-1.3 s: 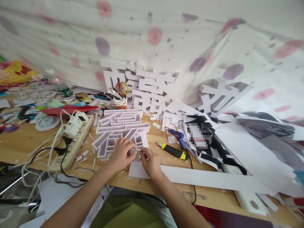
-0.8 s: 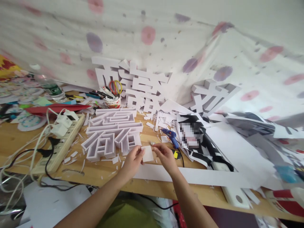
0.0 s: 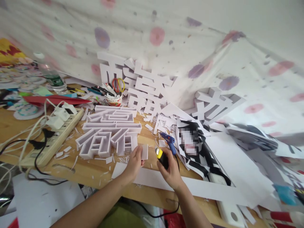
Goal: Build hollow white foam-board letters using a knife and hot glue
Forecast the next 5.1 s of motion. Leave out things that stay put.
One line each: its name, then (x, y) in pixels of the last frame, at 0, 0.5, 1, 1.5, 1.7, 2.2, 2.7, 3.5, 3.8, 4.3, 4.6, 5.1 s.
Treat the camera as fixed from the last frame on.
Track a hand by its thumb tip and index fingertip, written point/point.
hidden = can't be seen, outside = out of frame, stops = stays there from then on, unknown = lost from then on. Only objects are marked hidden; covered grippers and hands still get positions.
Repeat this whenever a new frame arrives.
yellow and black utility knife: (164, 160) (156, 166) (156, 166) (157, 165) (156, 165) (155, 163) (155, 157) (152, 167) (155, 163) (153, 165) (153, 161) (153, 158)
small white foam-board piece: (144, 152) (145, 152) (145, 152) (146, 153) (146, 153) (145, 153) (144, 154) (140, 156) stops
left hand: (144, 145)/(143, 153) (144, 144)/(144, 153) (144, 144)/(143, 153) (144, 145)/(144, 155) (144, 145)/(144, 155) (143, 144)/(143, 155) (142, 147)/(142, 160) stops
right hand: (159, 161)/(159, 153) (151, 165)/(151, 165) (151, 166)/(151, 165) (153, 164)/(153, 165) (152, 164)/(153, 165) (152, 163)/(151, 163) (152, 157)/(149, 156) (149, 167)/(149, 168) (152, 161)/(152, 162) (150, 165)/(149, 165) (151, 162)/(150, 162) (151, 159)/(150, 159)

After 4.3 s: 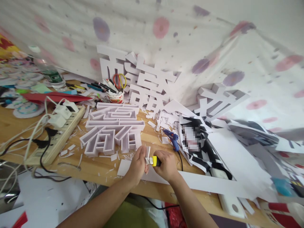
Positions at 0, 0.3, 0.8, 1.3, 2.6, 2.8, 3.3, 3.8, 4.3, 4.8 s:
yellow and black utility knife: (160, 162) (159, 159) (159, 155) (162, 150) (158, 150) (160, 151) (165, 154) (165, 154) (164, 151) (162, 150)
small white foam-board piece: (148, 154) (148, 155) (148, 156) (154, 165) (123, 143) (124, 146) (125, 147) (136, 148) (141, 155) (140, 152)
left hand: (147, 146)/(147, 156) (147, 146)/(147, 156) (146, 146)/(147, 156) (152, 152)/(151, 162) (122, 145)/(121, 140) (123, 146)/(123, 142) (123, 148)/(127, 146) (137, 148)/(134, 149) (148, 153)/(147, 155) (147, 144)/(142, 153)
right hand: (156, 162)/(155, 163) (156, 159)/(155, 159) (156, 156)/(155, 157) (158, 150)/(157, 151) (154, 148)/(154, 143) (152, 149)/(151, 144) (144, 150)/(141, 146) (142, 150)/(141, 144) (153, 147)/(153, 142) (157, 152)/(158, 144)

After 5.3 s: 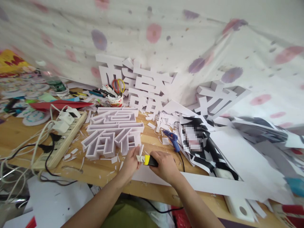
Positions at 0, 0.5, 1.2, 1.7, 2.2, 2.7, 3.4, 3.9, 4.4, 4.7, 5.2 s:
yellow and black utility knife: (154, 161) (156, 158) (156, 155) (157, 152) (159, 150) (159, 152) (159, 152) (159, 152) (159, 152) (159, 152) (158, 147)
small white foam-board piece: (141, 152) (142, 154) (142, 155) (140, 156) (137, 153) (133, 154) (125, 148) (125, 148) (127, 146) (132, 147) (131, 147)
left hand: (142, 145)/(141, 155) (144, 146)/(142, 155) (143, 146)/(142, 155) (141, 146)/(141, 157) (134, 147)/(133, 155) (133, 147)/(132, 157) (121, 145)/(126, 144) (119, 145)/(124, 144) (122, 142)/(125, 141) (130, 142)/(130, 146) (133, 140)/(131, 150)
right hand: (152, 164)/(151, 160) (153, 160)/(152, 158) (154, 157)/(153, 155) (155, 154)/(154, 152) (155, 151)/(155, 147) (138, 157)/(131, 157) (129, 148)/(123, 145) (129, 147)/(123, 148) (131, 145)/(124, 141) (135, 144)/(133, 136) (153, 148)/(154, 143)

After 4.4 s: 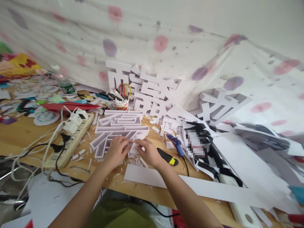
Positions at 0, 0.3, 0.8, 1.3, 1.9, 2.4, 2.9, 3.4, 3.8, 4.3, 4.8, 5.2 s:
yellow and black utility knife: (165, 156) (165, 156) (163, 151) (154, 164) (155, 161) (158, 155) (159, 154) (160, 151) (156, 150) (156, 157) (154, 163) (155, 162)
small white foam-board piece: (134, 149) (139, 150) (139, 150) (141, 151) (142, 152) (141, 154) (142, 155) (143, 155) (146, 149) (144, 157) (140, 151) (141, 152)
left hand: (129, 145)/(131, 143) (137, 145)/(137, 148) (142, 143)/(138, 152) (144, 144)/(141, 155) (145, 144)/(142, 154) (145, 145)/(142, 155) (146, 146)/(143, 156) (145, 147)/(142, 159) (146, 147)/(144, 149) (149, 154)/(145, 156) (141, 143)/(140, 154) (143, 144)/(141, 152)
right hand: (138, 148)/(131, 144) (142, 146)/(140, 139) (158, 151)/(158, 147) (150, 167)/(146, 161) (150, 164)/(149, 161) (152, 158)/(150, 155) (154, 157)/(151, 154) (154, 154)/(154, 153) (148, 151)/(151, 151) (151, 158)/(147, 152) (149, 164)/(148, 162) (148, 165)/(149, 163)

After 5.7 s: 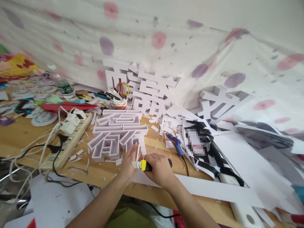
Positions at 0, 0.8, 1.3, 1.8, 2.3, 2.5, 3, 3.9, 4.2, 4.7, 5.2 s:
yellow and black utility knife: (152, 166) (151, 166) (151, 167) (151, 166) (155, 161) (152, 167) (152, 167) (152, 167) (152, 167) (154, 162) (155, 160)
right hand: (146, 167)/(145, 165) (146, 167)/(145, 165) (146, 168)/(145, 166) (146, 168)/(145, 166) (149, 163)/(148, 162) (147, 168)/(144, 166) (147, 168)/(146, 167) (146, 168)/(145, 168) (147, 168)/(145, 167) (148, 164)/(148, 163) (149, 161)/(149, 161)

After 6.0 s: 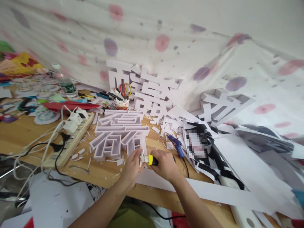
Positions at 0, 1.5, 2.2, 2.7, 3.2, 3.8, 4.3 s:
yellow and black utility knife: (157, 161) (161, 153) (163, 154) stops
small white foam-board piece: (142, 158) (142, 160) (130, 150) stops
left hand: (143, 147)/(143, 156) (143, 149)/(143, 158) (132, 143)/(129, 146) (126, 144)/(128, 142) (127, 148)/(132, 147) stops
right hand: (151, 163)/(151, 162) (155, 153)/(155, 153) (147, 150)/(148, 144) (134, 148)/(132, 146) (134, 149)/(131, 151) (134, 151)/(134, 152) (133, 152)/(130, 153)

